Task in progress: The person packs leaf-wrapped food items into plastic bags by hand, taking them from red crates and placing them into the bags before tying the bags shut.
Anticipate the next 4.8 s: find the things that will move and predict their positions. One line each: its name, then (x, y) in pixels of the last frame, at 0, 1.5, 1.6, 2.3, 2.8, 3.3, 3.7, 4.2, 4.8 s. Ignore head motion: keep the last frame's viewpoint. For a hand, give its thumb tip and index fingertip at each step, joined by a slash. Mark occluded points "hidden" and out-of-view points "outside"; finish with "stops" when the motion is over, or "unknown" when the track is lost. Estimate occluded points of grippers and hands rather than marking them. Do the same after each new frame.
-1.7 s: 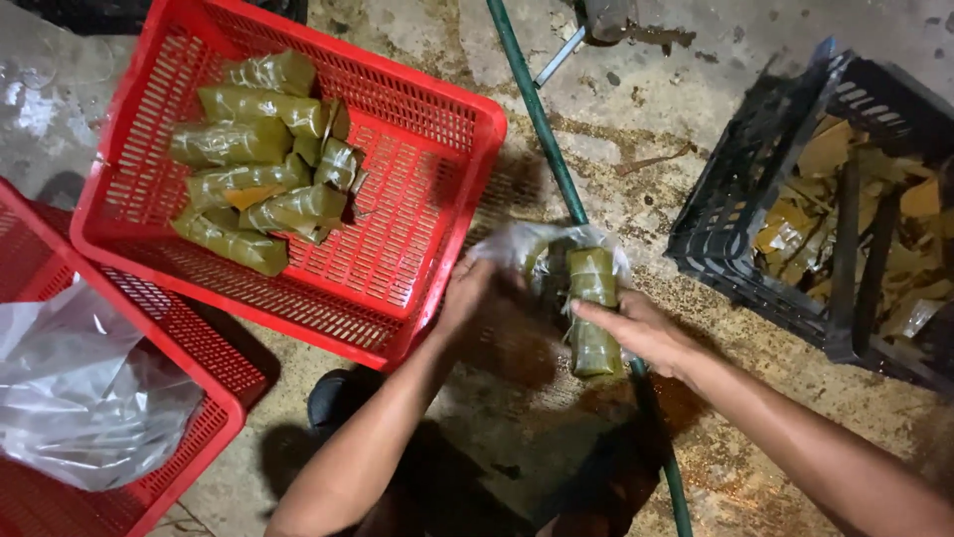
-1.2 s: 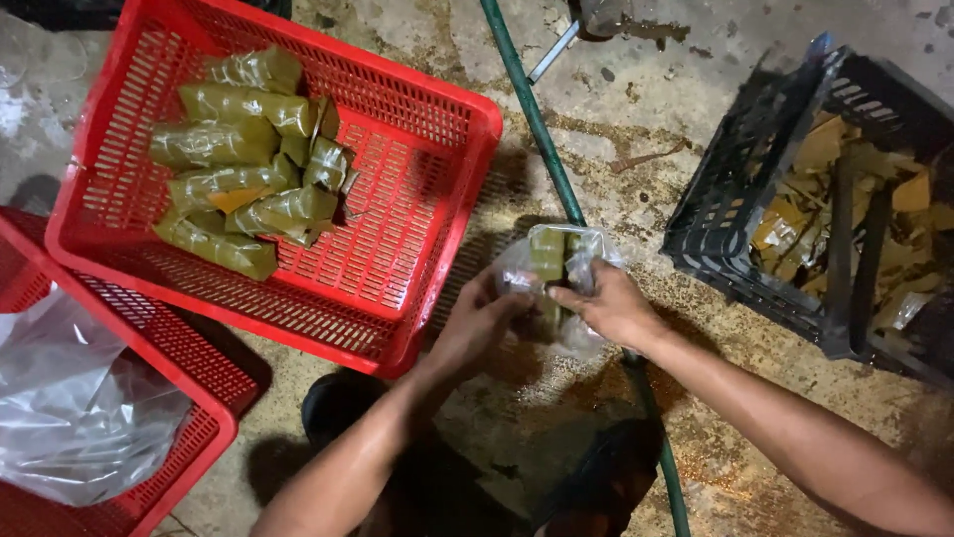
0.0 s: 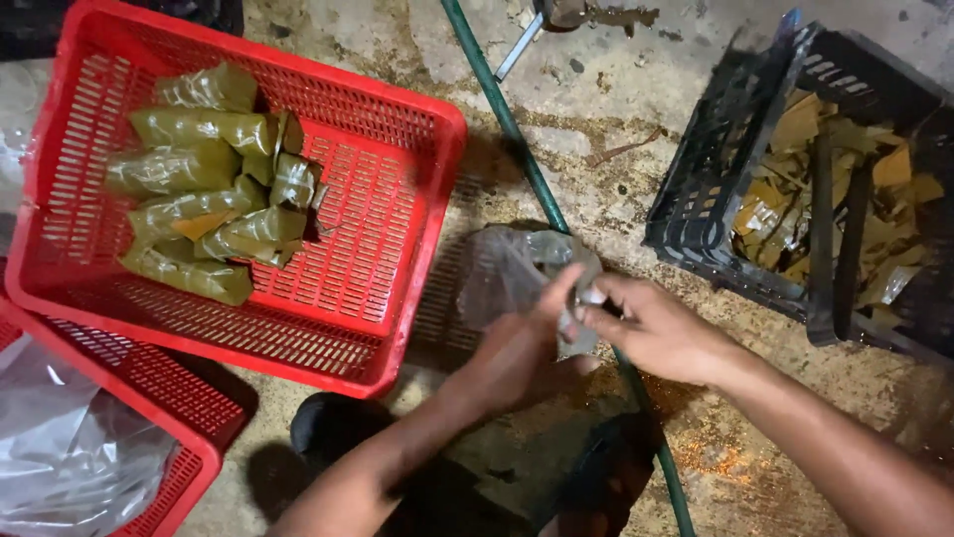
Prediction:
clear plastic bag of rolls: (525, 283) (534, 291) (536, 291) (525, 292) (532, 292) (533, 295) (540, 287) stops
left hand: (589, 359)/(586, 269) (577, 299)/(560, 281) (562, 308)/(545, 297) (565, 303)/(552, 292) (567, 282)/(557, 253) (511, 275)/(512, 278) (534, 279)/(540, 284) (549, 278)/(539, 288) (558, 325)/(568, 295)
right hand: (596, 321)/(580, 302) (576, 307)/(572, 324) (573, 306)/(573, 326) (585, 314)/(575, 295) (567, 295)/(575, 295) (589, 330)/(591, 334) (598, 275)/(586, 288) (549, 329)/(550, 322) (559, 311)/(560, 325)

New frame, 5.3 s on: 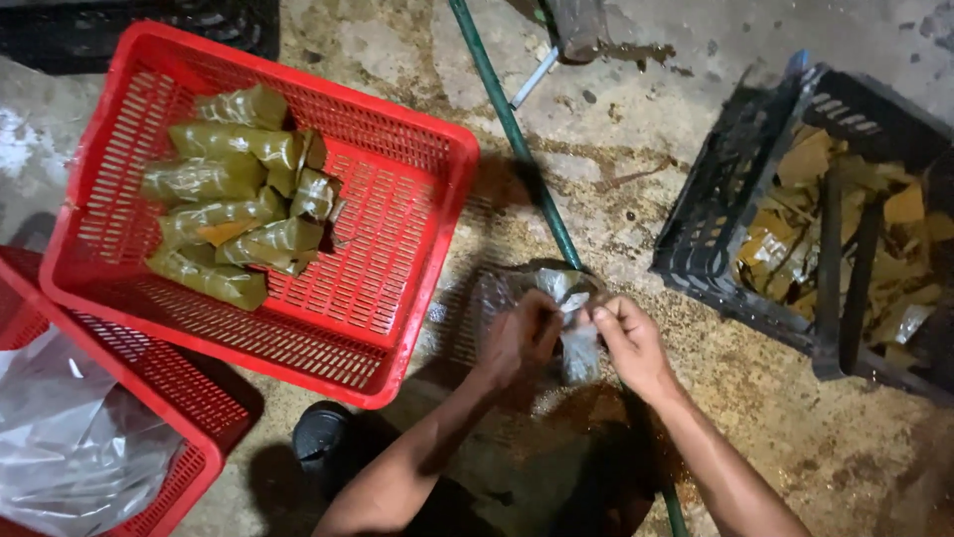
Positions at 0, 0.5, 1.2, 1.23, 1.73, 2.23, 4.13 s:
clear plastic bag of rolls: (544, 316) (538, 313) (545, 307) (546, 307) (542, 310) (539, 314) outside
left hand: (560, 320)/(557, 312) (566, 332)/(562, 324) (550, 323)/(537, 327) (552, 324)/(537, 328) (565, 334)/(554, 341) (564, 344)/(555, 338) outside
right hand: (599, 312)/(600, 330) (565, 327)/(564, 312) (565, 362)/(567, 382) (564, 363)/(569, 381) (571, 321)/(555, 318) (564, 340)/(558, 337) (441, 393)/(418, 372)

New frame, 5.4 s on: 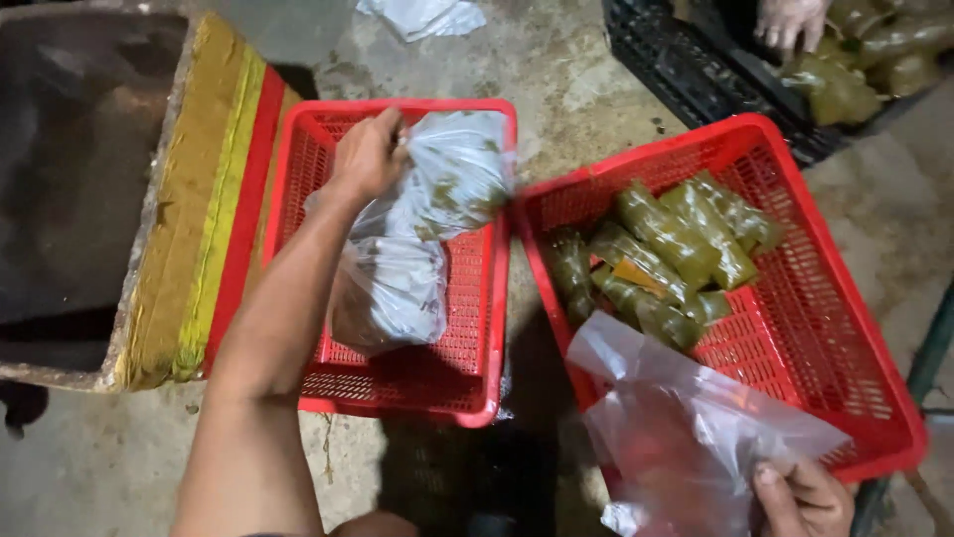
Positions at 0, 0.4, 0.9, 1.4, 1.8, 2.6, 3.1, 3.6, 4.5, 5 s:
clear plastic bag: (686, 433) (699, 462) (766, 418) (933, 491) (891, 494) (864, 483) outside outside outside outside
leaf-wrapped roll: (656, 316) (656, 316) (656, 316) (656, 316) (656, 316) (656, 316) (656, 316) (661, 322) (613, 328) outside
left hand: (402, 144)/(398, 138) (479, 154)/(473, 140) (788, 364)/(785, 382) outside (854, 312)/(832, 306) (756, 414)/(763, 412) outside/(839, 522) (689, 331)/(706, 323) (612, 339)/(648, 339) outside
right hand: (761, 471)/(759, 488) (785, 514)/(782, 504) outside/(879, 527) (770, 521)/(741, 480) outside outside outside outside outside outside

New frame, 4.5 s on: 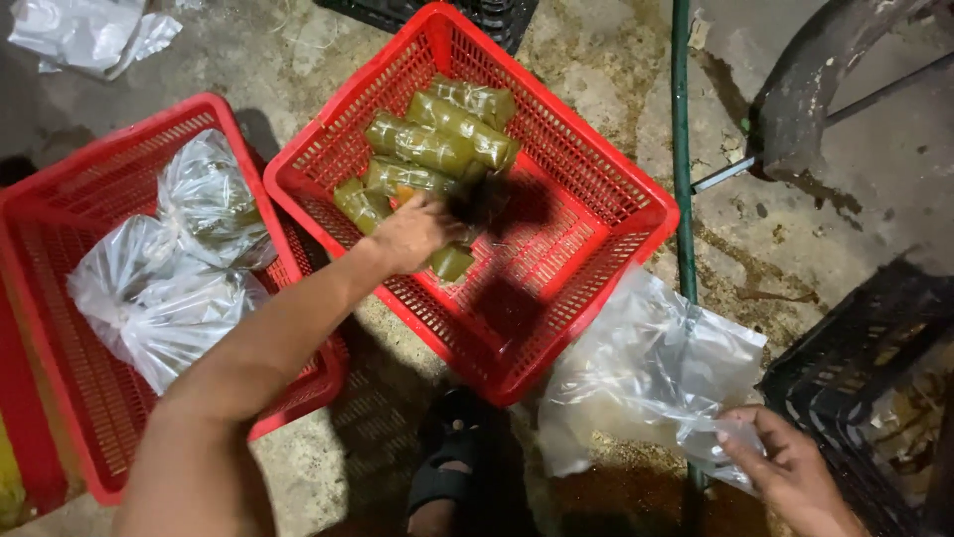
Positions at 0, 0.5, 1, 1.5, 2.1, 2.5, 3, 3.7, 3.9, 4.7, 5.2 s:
clear plastic bag: (653, 380) (691, 360) (690, 427) (677, 420) (668, 395) (674, 400) (627, 385) (666, 384) (668, 384) (668, 394) (671, 396)
leaf-wrapped roll: (444, 251) (603, 401) (657, 369) (701, 378) (665, 370) hidden hidden hidden hidden (639, 392) (639, 392)
leaf-wrapped roll: (417, 145) (417, 145) (417, 145) (417, 145) (417, 145) (417, 145) (417, 145) (417, 145) (417, 145) (421, 150) (450, 183)
left hand: (426, 260)/(456, 243) (637, 443)/(667, 399) (641, 363)/(652, 335) (701, 387)/(696, 363) (654, 390)/(649, 352) (673, 395)/(628, 383) (569, 363)/(573, 355) (623, 382)/(603, 366) (616, 408)/(621, 362) (415, 199)/(433, 128) (464, 221)/(461, 168)
right hand: (725, 434)/(718, 430) (728, 367)/(701, 363) (647, 532)/(632, 531) (693, 446)/(665, 438) (756, 454)/(738, 423) (772, 444)/(780, 415) (698, 473)/(702, 445) (766, 431)/(762, 422) (764, 443)/(757, 435) (749, 459)/(742, 447) (747, 455)/(741, 431)

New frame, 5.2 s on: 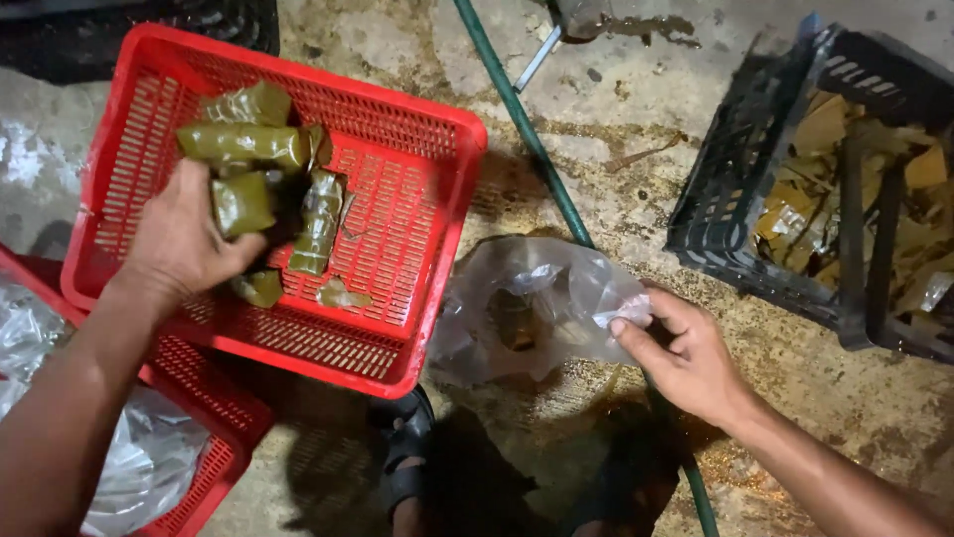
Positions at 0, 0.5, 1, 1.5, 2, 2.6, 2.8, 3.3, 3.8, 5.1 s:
clear plastic bag: (537, 309) (539, 302) (545, 313) (545, 319) (544, 325) (549, 322) (562, 328) (566, 315) (566, 322) (578, 324)
leaf-wrapped roll: (238, 204) (537, 333) (566, 303) hidden hidden hidden hidden hidden hidden hidden
leaf-wrapped roll: (238, 223) (238, 223) (238, 223) (238, 223) (238, 223) (290, 203) (503, 314) (554, 300) (581, 290) (590, 312)
left hand: (256, 239)/(222, 188) (549, 371)/(536, 308) (594, 323)/(587, 292) (585, 352)/(575, 310) (417, 247)/(423, 248) (317, 256)/(291, 209) (497, 354)/(506, 300) (557, 284)/(540, 252) (606, 313)/(576, 288) (593, 326)/(573, 298)
right hand: (621, 331)/(611, 311) (625, 316)/(612, 320) (611, 331)/(595, 322) (616, 343)/(600, 333) (616, 344)/(609, 334) (623, 342)/(618, 332) (622, 327)/(617, 323) (633, 337)/(630, 339) (620, 359)/(618, 352) (679, 301)/(663, 313)

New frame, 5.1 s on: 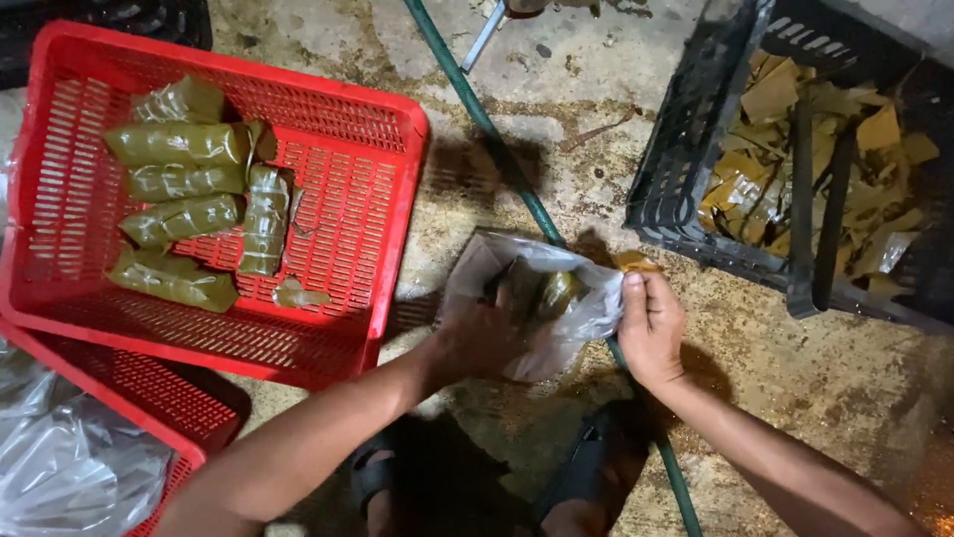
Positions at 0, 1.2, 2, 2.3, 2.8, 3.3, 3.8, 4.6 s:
clear plastic bag: (534, 306) (516, 316) (516, 303) (526, 304) (516, 310) (518, 318) (512, 321) (507, 317)
leaf-wrapped roll: (265, 219) (265, 219) (386, 259) (528, 306) (537, 339) stops
left hand: (542, 308)/(524, 280) (506, 201)/(526, 177) (386, 300)/(386, 250) (526, 339)/(519, 330) (513, 389)/(515, 362) (193, 291)/(193, 265) (171, 278)/(192, 250) (134, 246)/(114, 208)
right hand: (631, 276)/(616, 290) (608, 296)/(617, 270) (594, 301)/(594, 256) (608, 321)/(602, 272) (602, 324)/(588, 291) (604, 340)/(585, 304) (595, 343)/(579, 309) (589, 344)/(573, 311)

